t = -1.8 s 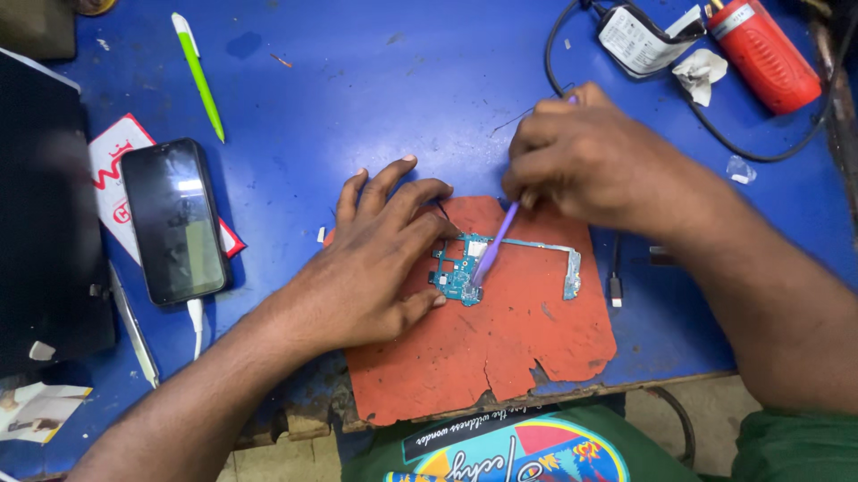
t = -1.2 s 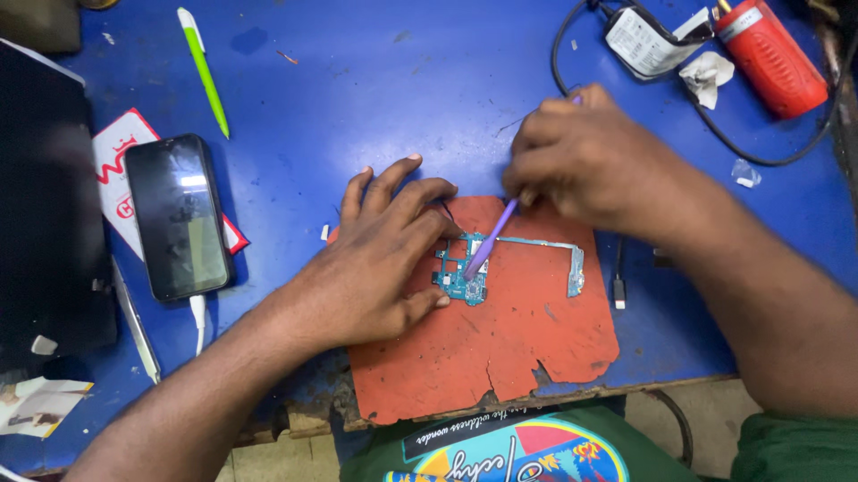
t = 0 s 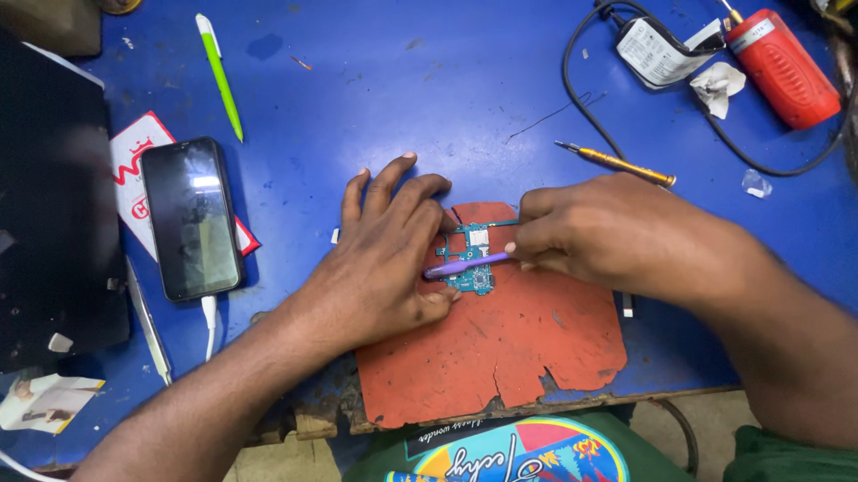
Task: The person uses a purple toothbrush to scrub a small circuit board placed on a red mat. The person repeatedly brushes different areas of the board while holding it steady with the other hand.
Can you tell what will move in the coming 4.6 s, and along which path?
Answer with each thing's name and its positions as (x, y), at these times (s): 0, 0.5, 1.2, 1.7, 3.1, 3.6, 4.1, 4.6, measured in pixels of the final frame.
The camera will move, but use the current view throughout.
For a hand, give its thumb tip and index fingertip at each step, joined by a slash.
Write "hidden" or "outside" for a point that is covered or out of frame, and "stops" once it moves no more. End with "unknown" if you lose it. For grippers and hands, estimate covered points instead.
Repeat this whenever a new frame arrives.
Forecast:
purple toothbrush: (499, 257) (535, 248) (507, 261) (539, 252) (505, 271) (525, 263) (520, 254) (520, 252)
right hand: (547, 263)/(522, 249) (565, 258)/(543, 247) (561, 264)/(540, 253) (568, 266)/(545, 254) (565, 270)/(536, 261) (566, 272)/(541, 256) (571, 257)/(549, 247) (570, 257)/(550, 245)

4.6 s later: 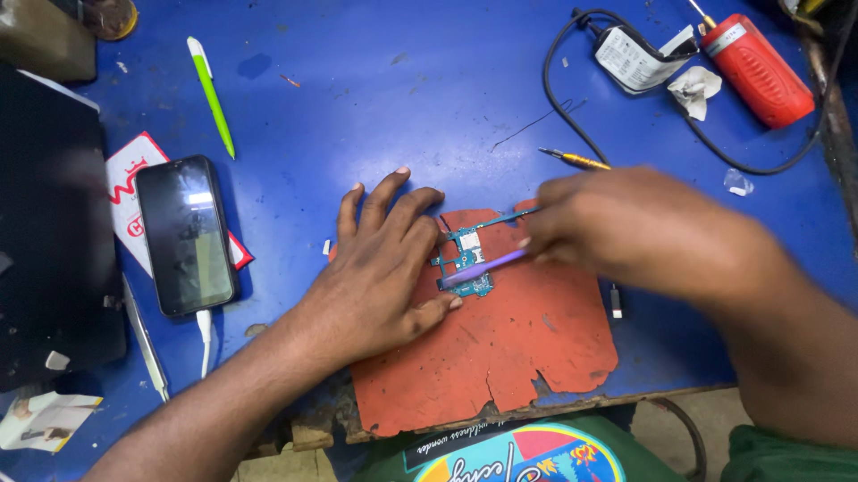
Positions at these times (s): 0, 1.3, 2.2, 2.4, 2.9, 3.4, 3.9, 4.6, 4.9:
purple toothbrush: (509, 257) (529, 250) (523, 265) (507, 274) (519, 265) (504, 267) (543, 229) (512, 225) (524, 211)
small blue-green circuit board: (466, 261) (467, 262) (468, 261) (468, 261) (469, 259) (469, 259) (471, 260) (478, 274) (477, 275)
left hand: (450, 305)/(433, 234) (450, 306)/(434, 235) (450, 308)/(434, 236) (451, 305)/(435, 234) (449, 306)/(435, 236) (450, 304)/(435, 231) (459, 304)/(439, 232) (444, 315)/(454, 240) (456, 319)/(452, 238)
right hand: (559, 260)/(539, 250) (558, 259)/(541, 246) (555, 274)/(536, 265) (555, 275)/(535, 264) (552, 273)/(535, 261) (551, 264)/(534, 251) (589, 236)/(569, 220) (527, 216)/(511, 215) (547, 200)/(531, 190)

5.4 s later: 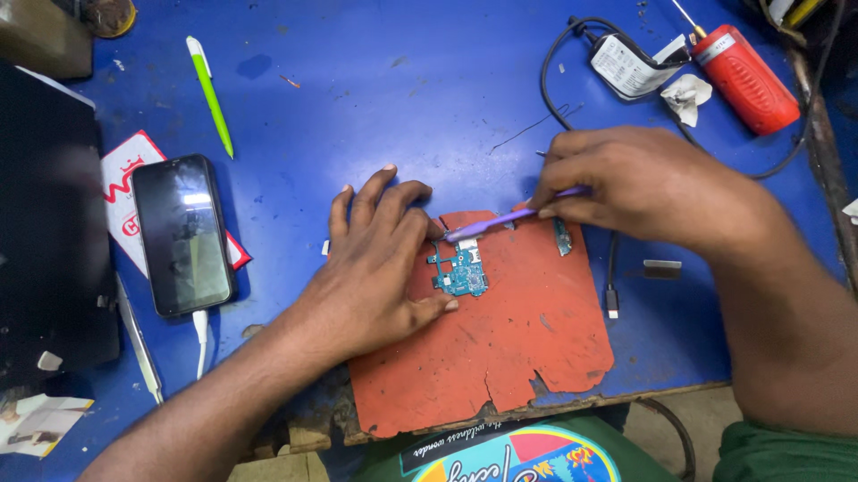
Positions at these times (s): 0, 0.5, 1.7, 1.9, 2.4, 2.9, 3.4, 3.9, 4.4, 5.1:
purple toothbrush: (516, 214) (511, 221) (522, 234) (498, 247) (508, 224) (525, 223) (509, 237) (501, 252) (517, 256) (512, 264)
left hand: (448, 309)/(429, 235) (447, 309)/(427, 217) (449, 310)/(436, 230) (449, 309)/(436, 231) (437, 296)/(422, 221) (437, 298)/(425, 220) (436, 297)/(424, 221) (437, 298)/(422, 223) stops
right hand: (558, 216)/(544, 200) (556, 229)/(538, 213) (548, 243)/(533, 228) (543, 254)/(526, 236) (552, 225)/(537, 208) (549, 238)/(531, 221) (552, 248)/(532, 229) (540, 260)/(519, 246) (539, 271)/(519, 256) (545, 276)/(524, 265)

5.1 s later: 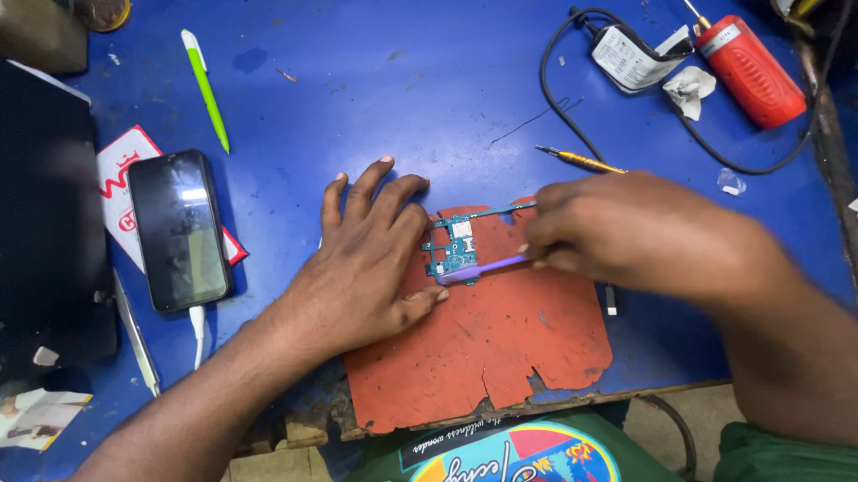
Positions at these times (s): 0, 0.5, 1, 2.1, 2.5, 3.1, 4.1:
purple toothbrush: (511, 261) (502, 267) (523, 252) (494, 261) (508, 255) (498, 263) (540, 159)
left hand: (437, 297)/(419, 224) (437, 296)/(420, 223) (435, 292)/(420, 220) (435, 291)/(421, 221) (434, 290)/(421, 220) (441, 294)/(423, 221) (443, 289)/(443, 208)
right hand: (544, 273)/(524, 261) (544, 273)/(529, 260) (554, 263)/(532, 249) (542, 265)/(518, 249) (555, 258)/(537, 241) (538, 270)/(518, 248) (581, 146)/(574, 127)

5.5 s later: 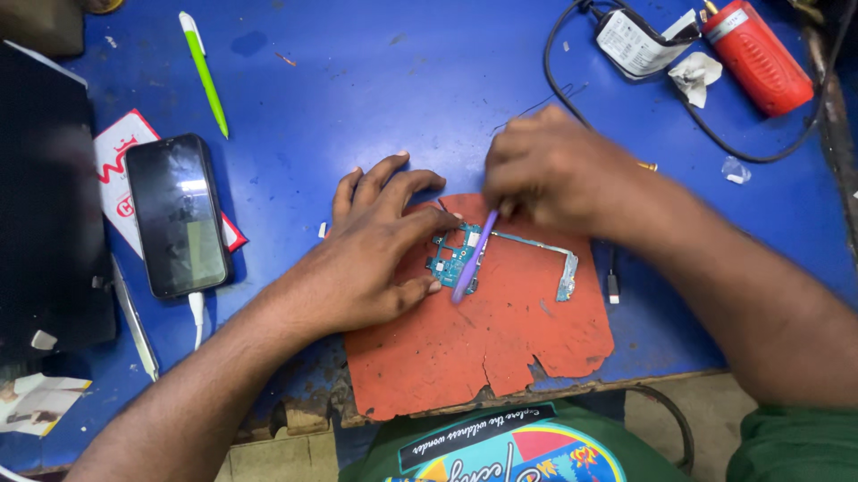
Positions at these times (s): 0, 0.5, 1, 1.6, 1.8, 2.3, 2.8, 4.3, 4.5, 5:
purple toothbrush: (489, 225) (495, 203) (499, 191) (497, 194) (481, 218) (486, 201) (471, 219) (480, 232) (481, 233) (505, 210)
left hand: (428, 290)/(452, 225) (426, 292)/(452, 225) (426, 292)/(451, 223) (426, 291)/(451, 222) (426, 293)/(452, 222) (399, 269)/(447, 226) (404, 265)/(449, 223) (401, 266)/(449, 225) (414, 272)/(449, 230) (414, 274)/(449, 233)
right hand: (510, 202)/(503, 196) (512, 184)/(505, 182) (514, 182)/(501, 179) (520, 175)/(509, 177) (516, 187)/(504, 181) (499, 190)/(491, 187) (494, 209)/(482, 201) (509, 214)/(492, 208) (512, 217)/(495, 207) (518, 209)/(497, 204)

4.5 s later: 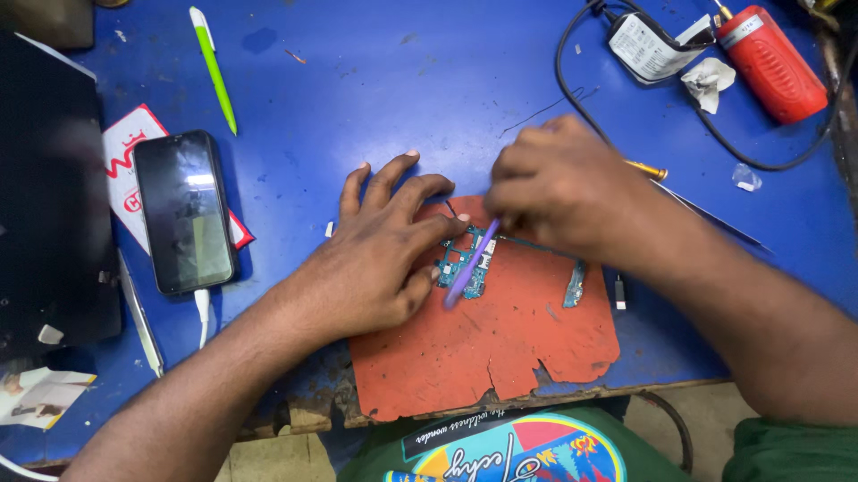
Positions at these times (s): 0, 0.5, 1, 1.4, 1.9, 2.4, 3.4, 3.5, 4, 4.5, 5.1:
purple toothbrush: (488, 234) (513, 212) (492, 255) (513, 219) (493, 248) (521, 211) (494, 255) (506, 222) (520, 195) (498, 221) (507, 201)
right hand: (520, 219)/(503, 208) (526, 211)/(505, 206) (525, 229)/(504, 222) (528, 221)/(512, 212) (527, 223)/(518, 214) (536, 200)/(525, 197) (530, 229)/(516, 220) (536, 209)/(526, 200) (536, 188)/(525, 184) (524, 198)/(512, 190) (552, 182)/(534, 173)

